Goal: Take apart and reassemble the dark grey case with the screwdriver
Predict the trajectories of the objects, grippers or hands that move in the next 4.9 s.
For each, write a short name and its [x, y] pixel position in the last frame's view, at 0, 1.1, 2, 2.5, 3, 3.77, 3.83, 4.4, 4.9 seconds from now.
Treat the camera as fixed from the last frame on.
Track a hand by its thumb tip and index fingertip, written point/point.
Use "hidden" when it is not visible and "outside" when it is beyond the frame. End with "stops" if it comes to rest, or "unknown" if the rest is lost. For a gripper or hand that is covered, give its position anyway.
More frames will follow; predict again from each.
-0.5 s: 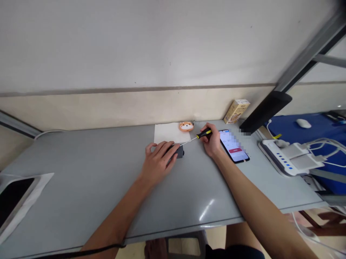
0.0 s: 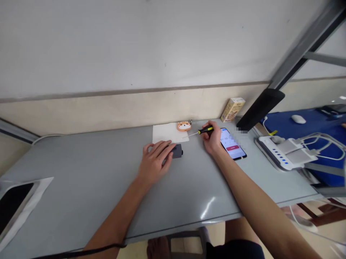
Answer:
black and yellow screwdriver: [202, 131] [207, 141] [195, 156] [194, 156] [195, 156] [179, 162] [178, 162] [182, 157] [178, 164]
left hand: [169, 153]/[176, 146] [167, 153]/[162, 145] [161, 149]/[165, 145] [165, 157]/[168, 150] [164, 158]/[168, 150] [163, 155]/[167, 150] [162, 154]/[166, 151] [156, 152]/[162, 153] [158, 154]/[163, 154]
right hand: [209, 121]/[207, 127] [217, 119]/[208, 136] [194, 145]/[194, 159] [195, 144]/[192, 158] [199, 143]/[195, 157] [179, 151]/[177, 162] [179, 152]/[177, 163] [183, 145]/[181, 158] [180, 153]/[178, 163]

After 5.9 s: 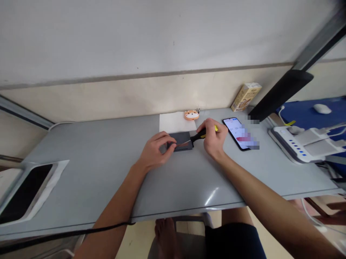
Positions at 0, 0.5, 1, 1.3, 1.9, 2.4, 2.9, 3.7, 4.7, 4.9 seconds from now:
black and yellow screwdriver: [199, 135] [204, 127] [205, 126] [210, 124] [207, 126] [206, 126] [210, 124] [201, 133] [196, 138] [198, 136]
dark grey case body with circuit board: [180, 143] [179, 143] [179, 143] [179, 143] [179, 143] [179, 143] [176, 149] [169, 153] stops
dark grey case cover with red lettering: [181, 141] [179, 142] [179, 142] [179, 142] [179, 142] [179, 142] [176, 147] [169, 151] [172, 150] [172, 150]
tiny black screw: [174, 147] [176, 141] [171, 134] [169, 131] [164, 124] stops
left hand: [174, 145]/[177, 144] [167, 135]/[169, 138] [177, 140]/[177, 141] [175, 132]/[174, 135] [166, 126]/[165, 124] [172, 144]/[171, 133] [172, 143]/[173, 132] [170, 138]/[173, 137] [176, 151]/[180, 149] [179, 154]/[182, 150]
right hand: [207, 119]/[199, 134] [215, 113]/[206, 123] [217, 112]/[207, 122] [222, 112]/[213, 119] [218, 115]/[210, 121] [218, 115]/[209, 122] [222, 113]/[213, 119] [206, 118]/[201, 129] [199, 121]/[195, 134] [202, 118]/[199, 132]

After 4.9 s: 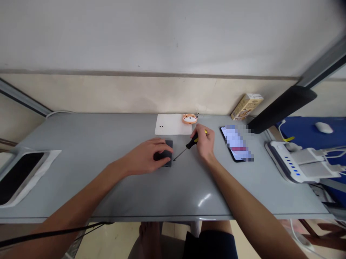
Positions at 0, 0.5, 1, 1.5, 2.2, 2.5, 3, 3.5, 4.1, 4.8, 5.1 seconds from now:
black and yellow screwdriver: [191, 143] [198, 137] [205, 131] [208, 130] [198, 148] [201, 144] [199, 141] [191, 142] stops
dark grey case body with circuit board: [163, 155] [163, 155] [162, 155] [161, 156] [174, 157] [177, 154] [170, 152] stops
dark grey case cover with red lettering: [164, 153] [164, 154] [162, 154] [161, 154] [175, 156] [178, 153] [192, 151] [193, 154] stops
tiny black screw: [174, 160] [176, 153] hidden hidden hidden hidden hidden hidden hidden hidden hidden
left hand: [170, 159]/[174, 155] [177, 155]/[175, 157] [163, 129]/[163, 130] [161, 155]/[166, 143] [166, 167]/[172, 146] [170, 165]/[174, 144] [166, 162]/[170, 140] [172, 165]/[178, 143] [174, 161]/[174, 149] stops
right hand: [198, 126]/[192, 139] [208, 121]/[201, 132] [216, 121]/[209, 126] [221, 119]/[214, 125] [199, 131]/[199, 148] [215, 130]/[204, 143] [208, 123]/[202, 139] [196, 129]/[193, 143] stops

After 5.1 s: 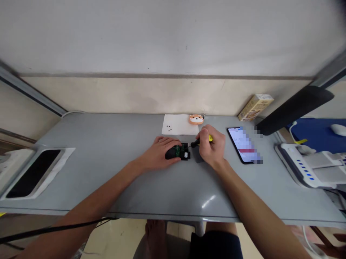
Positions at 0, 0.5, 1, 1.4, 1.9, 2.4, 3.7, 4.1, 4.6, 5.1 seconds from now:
black and yellow screwdriver: [197, 142] [198, 142] [197, 141] [191, 131] [193, 127] [193, 128] [195, 129] [193, 130] [198, 128] [207, 124]
left hand: [181, 159]/[182, 147] [180, 160]/[182, 148] [179, 159]/[181, 151] [180, 159]/[182, 152] [180, 158]/[183, 153] [180, 158]/[182, 153] [179, 159]/[181, 151] [179, 159]/[181, 151] [180, 156]/[181, 149] [185, 139]/[184, 142]
right hand: [203, 130]/[200, 142] [205, 129]/[200, 141] [203, 127]/[200, 138] [199, 114]/[190, 118] [207, 110]/[193, 120] [213, 110]/[193, 122] [205, 112]/[194, 127] [202, 114]/[194, 128] [210, 110]/[200, 125] [227, 106]/[220, 115]

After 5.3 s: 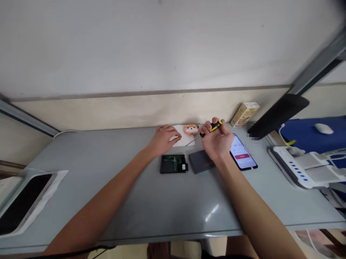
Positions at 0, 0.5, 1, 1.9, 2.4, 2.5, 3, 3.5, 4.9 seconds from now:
black and yellow screwdriver: [206, 132] [182, 145] [178, 146] [175, 149] [176, 149] [178, 148] [177, 149] [177, 148] [180, 147]
left hand: [180, 138]/[181, 140] [165, 146]/[167, 148] [164, 155]/[165, 159] stops
right hand: [220, 119]/[216, 125] [193, 132]/[190, 138] [189, 134]/[187, 140] [186, 137]/[185, 143] [186, 137]/[184, 144] [187, 137]/[186, 143] stops

